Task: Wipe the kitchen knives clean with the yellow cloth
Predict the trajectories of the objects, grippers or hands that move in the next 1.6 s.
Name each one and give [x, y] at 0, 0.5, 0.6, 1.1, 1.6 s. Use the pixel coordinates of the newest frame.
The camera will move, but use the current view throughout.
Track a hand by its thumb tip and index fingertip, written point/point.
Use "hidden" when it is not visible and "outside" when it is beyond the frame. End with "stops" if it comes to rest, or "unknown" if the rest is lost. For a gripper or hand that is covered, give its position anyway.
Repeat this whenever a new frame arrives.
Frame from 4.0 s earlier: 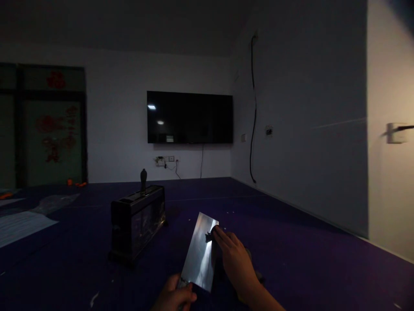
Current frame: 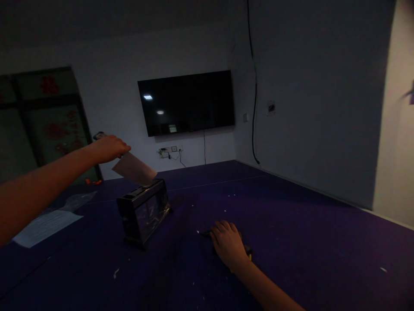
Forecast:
left hand: [120, 153]/[125, 154] [121, 155]/[125, 154] [121, 155]/[124, 154] [120, 153]/[124, 154] [133, 151]/[135, 157]

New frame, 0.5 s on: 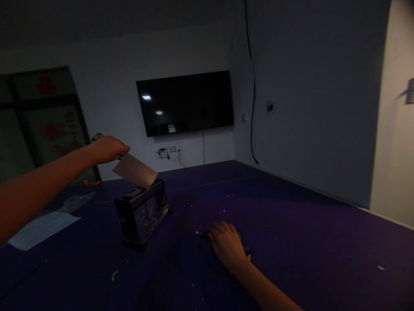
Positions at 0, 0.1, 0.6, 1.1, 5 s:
steel cleaver: [132, 168] [132, 169] [129, 169] [136, 169] [151, 176]
yellow and grey cloth: [237, 256] [237, 256] [237, 256] [237, 255] [213, 254]
left hand: [119, 156]/[123, 155] [119, 156]/[122, 155] [118, 154]/[122, 155] [131, 152]/[133, 158] [206, 266]/[201, 252]

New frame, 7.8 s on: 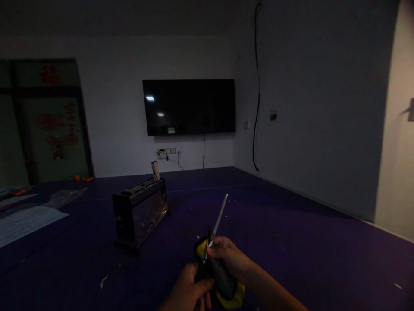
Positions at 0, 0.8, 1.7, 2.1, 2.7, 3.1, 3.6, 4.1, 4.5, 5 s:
yellow and grey cloth: [221, 274] [225, 268] [224, 269] [223, 271] [222, 276] [222, 277] [222, 277] [224, 271] [233, 259] [234, 259]
left hand: [214, 277]/[211, 276] [218, 281]/[215, 280] [217, 277]/[213, 278] [218, 279]/[212, 278] [216, 277]/[213, 276] [215, 276]/[211, 274] [216, 276]/[211, 273] [217, 280]/[213, 276] [220, 284]/[212, 283] [214, 285]/[209, 283]
right hand: [207, 253]/[206, 255] [213, 241]/[212, 244] [211, 243]/[211, 247] [209, 244]/[209, 248] [208, 251]/[206, 253] [206, 253]/[204, 254] [206, 252]/[204, 254] [209, 244]/[209, 247] [220, 229]/[221, 232] [220, 228]/[221, 231]

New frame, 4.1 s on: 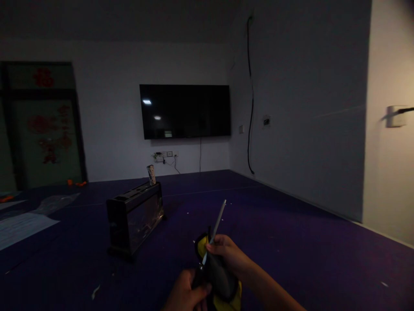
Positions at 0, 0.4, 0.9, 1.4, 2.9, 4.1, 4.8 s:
honing steel with black handle: [212, 241] [214, 244] [215, 244] [215, 243] [212, 244] [219, 247] [218, 247]
yellow and grey cloth: [220, 276] [229, 263] [230, 262] [230, 264] [225, 273] [237, 253] [236, 255]
left hand: [214, 285]/[209, 281] [216, 289]/[209, 289] [211, 291]/[205, 288] [210, 290]/[207, 284] [215, 286]/[207, 283] [217, 294]/[209, 297] [212, 298]/[207, 296]
right hand: [206, 248]/[206, 251] [216, 232]/[217, 236] [217, 231]/[217, 235] [216, 233]/[216, 236] [210, 241]/[211, 245] [226, 220]/[226, 225] [225, 221]/[224, 225]

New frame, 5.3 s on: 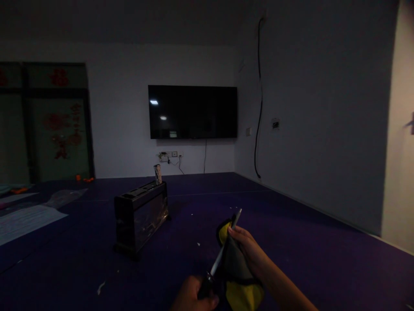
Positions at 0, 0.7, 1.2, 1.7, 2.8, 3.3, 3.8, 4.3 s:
yellow and grey cloth: [239, 266] [239, 267] [249, 255] [245, 258] [249, 254] [249, 251] [244, 258] hidden
left hand: [214, 302]/[212, 296] [215, 301]/[210, 298] [217, 306]/[210, 302] [216, 308]/[210, 302] [219, 309]/[212, 308] [219, 309]/[211, 308] [216, 308]/[210, 303] [215, 309]/[210, 303]
right hand: [227, 230]/[227, 235] [227, 230]/[227, 236] [239, 221]/[237, 224] [236, 222]/[233, 226] [240, 219]/[239, 223] [243, 217]/[241, 220] [237, 220]/[233, 225] unknown

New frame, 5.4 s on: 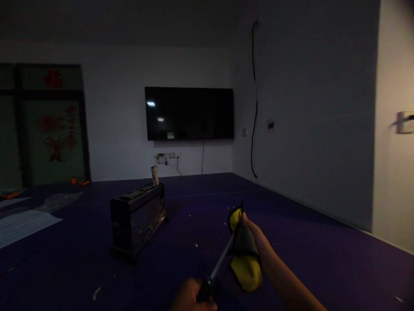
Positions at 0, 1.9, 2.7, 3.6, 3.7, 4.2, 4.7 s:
honing steel with black handle: [224, 254] [212, 246] [209, 242] [199, 236] stops
yellow and grey cloth: [245, 251] [223, 279] [218, 284] [208, 288] [208, 288] [204, 289] [209, 290]
left hand: [214, 309]/[210, 303] [208, 294]/[204, 283] [209, 285]/[203, 278] [201, 268]/[206, 282] [202, 270]/[205, 283] [200, 267]/[202, 276] [203, 269]/[204, 280]
right hand: [240, 214]/[235, 225] [210, 245]/[211, 255] [204, 257]/[206, 265] [201, 270]/[191, 269] [201, 271]/[191, 270] [203, 272]/[192, 271] [206, 266]/[193, 265]

